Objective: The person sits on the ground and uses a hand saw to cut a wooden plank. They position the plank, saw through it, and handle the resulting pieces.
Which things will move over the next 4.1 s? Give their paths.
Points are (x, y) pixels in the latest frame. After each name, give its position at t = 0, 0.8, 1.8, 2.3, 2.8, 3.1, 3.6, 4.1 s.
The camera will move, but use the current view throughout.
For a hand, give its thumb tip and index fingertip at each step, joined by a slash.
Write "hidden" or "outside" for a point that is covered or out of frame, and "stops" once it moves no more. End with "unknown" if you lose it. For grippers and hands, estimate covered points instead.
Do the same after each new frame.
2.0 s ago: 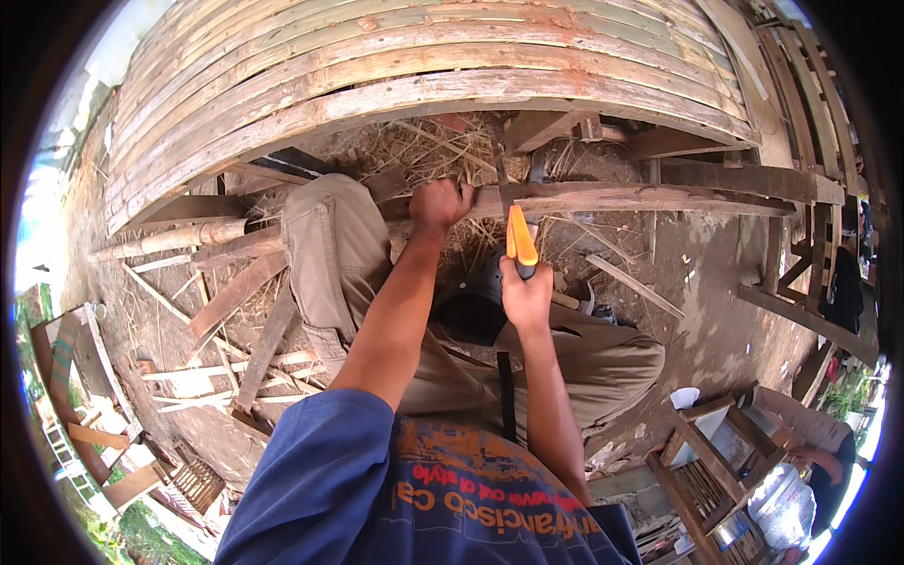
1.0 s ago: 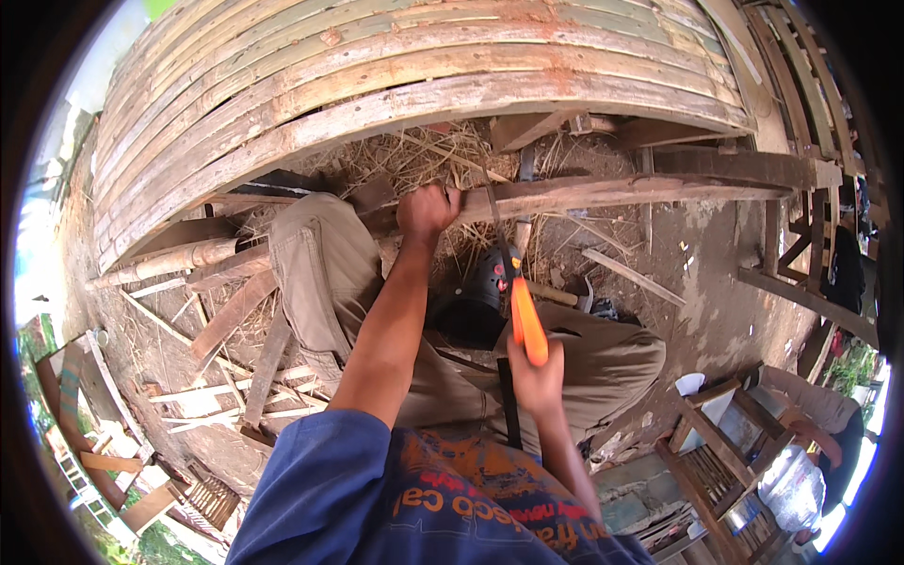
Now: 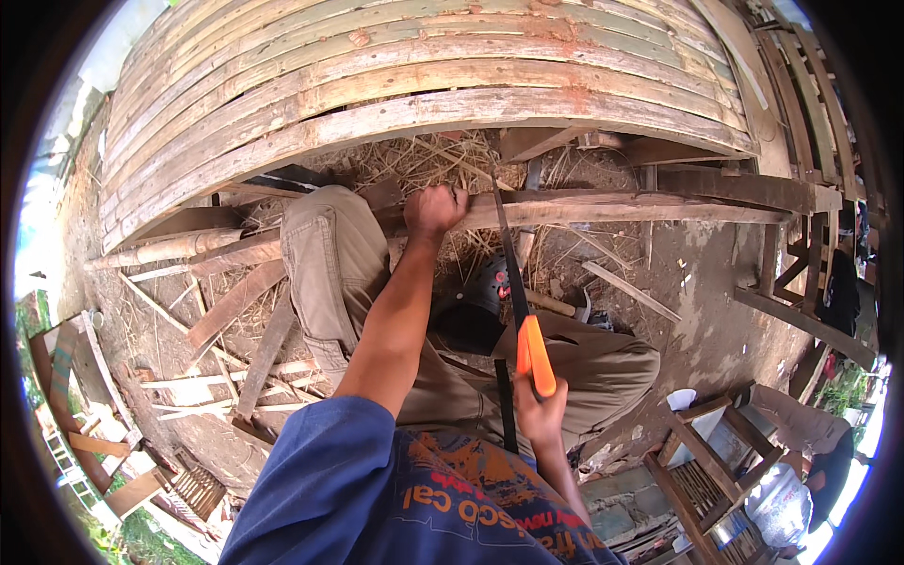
hand saw with orange handle: (523, 314) (511, 217) (529, 272) (494, 268) (497, 278) (500, 275) (519, 285) (517, 233)
left hand: (459, 189)/(447, 202) (463, 173)/(445, 185) (485, 194)/(465, 188) (487, 205)/(461, 182) (479, 203)/(456, 182) (475, 201)/(455, 179) (466, 183)/(459, 188) (471, 188)/(462, 196)
right hand: (515, 368)/(519, 379) (502, 252)/(503, 264) (518, 328)/(515, 343) (481, 316)/(490, 313) (485, 311)/(493, 307) (488, 314)/(496, 308) (503, 340)/(515, 328) (511, 280)/(519, 282)

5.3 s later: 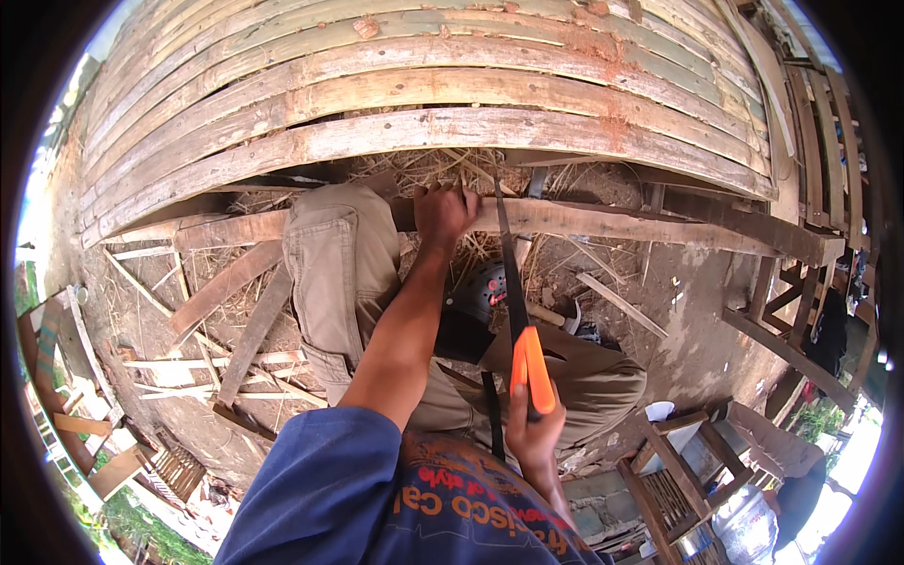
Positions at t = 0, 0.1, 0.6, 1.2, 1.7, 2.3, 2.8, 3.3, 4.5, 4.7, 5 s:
hand saw with orange handle: (518, 318) (523, 330) (519, 342) (513, 330) (511, 358) (516, 335) (509, 345) (507, 370) (507, 204) (501, 200) (495, 198)
left hand: (469, 191)/(459, 194) (469, 191)/(459, 196) (467, 194)/(458, 196) (469, 185)/(457, 191) (469, 192)/(459, 194) (470, 190)/(460, 193) (469, 191)/(459, 196) (467, 195)/(455, 191) (419, 233)/(426, 185) (413, 231)/(425, 186) (422, 236)/(431, 183)
right hand: (513, 374)/(519, 367) (520, 385)/(524, 378) (506, 390)/(514, 387) (503, 376)/(505, 383) (498, 406)/(500, 412) (507, 390)/(505, 391) (502, 394)/(502, 400) (494, 413)/(496, 420) (467, 267)/(481, 234) (467, 259)/(481, 233) (470, 242)/(473, 242)

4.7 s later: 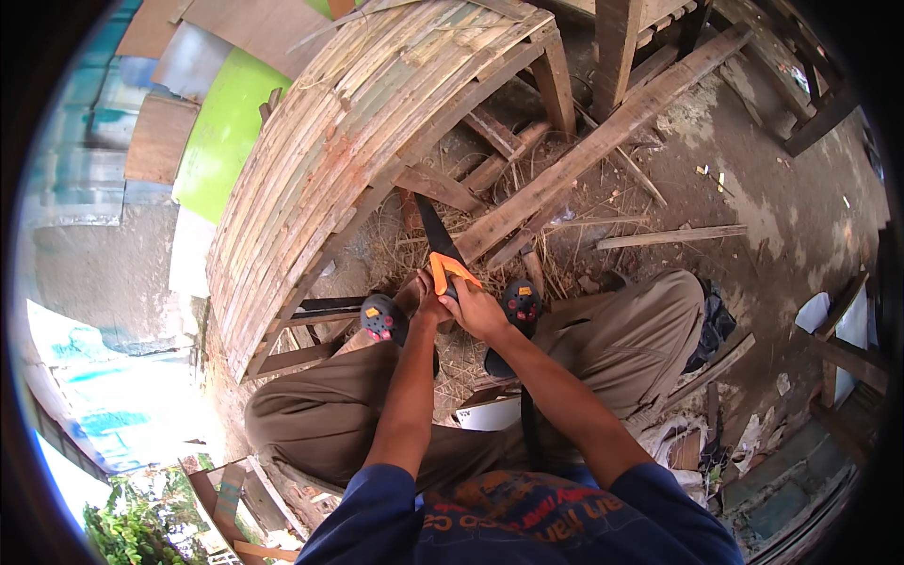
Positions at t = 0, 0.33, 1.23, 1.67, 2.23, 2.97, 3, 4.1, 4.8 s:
hand saw with orange handle: (441, 246) (445, 247) (490, 309) (520, 351) (486, 315) (475, 268) (470, 262) (470, 267) (479, 275)
left hand: (458, 307)/(447, 272) (461, 305)/(446, 267) (447, 246)/(446, 250) (450, 249)/(457, 259) (450, 253)/(453, 265) (460, 247)/(463, 259) (460, 248)/(462, 260) (450, 245)/(457, 260) (452, 249)/(460, 262)
right hand: (442, 296)/(454, 275) (448, 285)/(460, 284) (499, 357)/(513, 366) (524, 414)/(533, 421) (484, 362)/(494, 359) (482, 307)/(491, 316) (478, 303)/(488, 313) (474, 302)/(485, 311) (489, 313)/(499, 321)

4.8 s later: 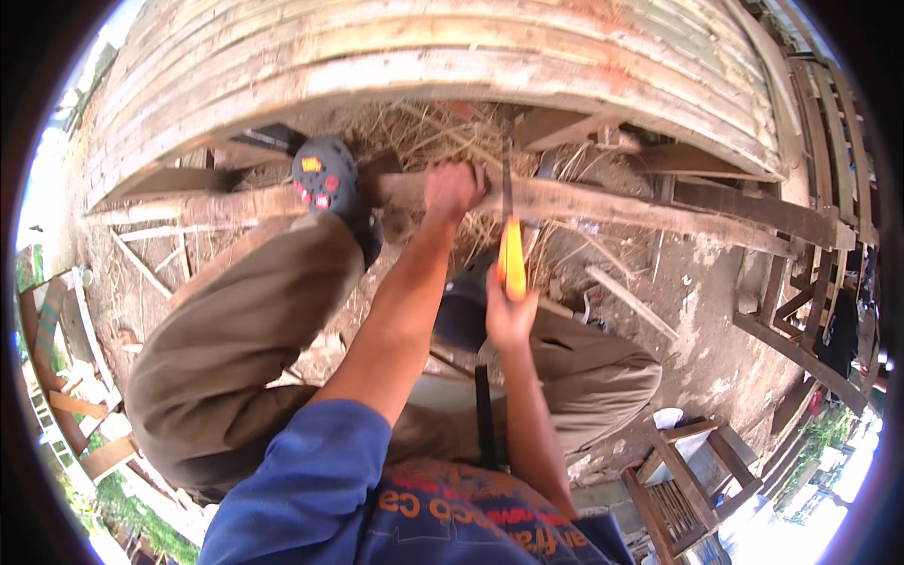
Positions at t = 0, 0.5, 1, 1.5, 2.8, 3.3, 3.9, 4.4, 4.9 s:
hand saw with orange handle: (510, 233) (514, 226) (515, 203) (518, 214) (505, 261) (524, 247) (518, 209) (512, 236) (540, 392)
left hand: (480, 169)/(469, 182) (481, 171)/(469, 181) (483, 168)/(471, 178) (483, 170)/(471, 181) (472, 165)/(458, 179) (482, 167)/(471, 180) (485, 167)/(471, 177) (480, 168)/(465, 180) (470, 160)/(457, 168)
right hand: (494, 280)/(496, 294) (494, 276)/(498, 290) (500, 253)/(501, 268) (500, 266)/(502, 283) (487, 310)/(488, 323) (510, 302)/(507, 311) (499, 257)/(499, 275) (498, 284)/(497, 293) (520, 451)/(526, 446)

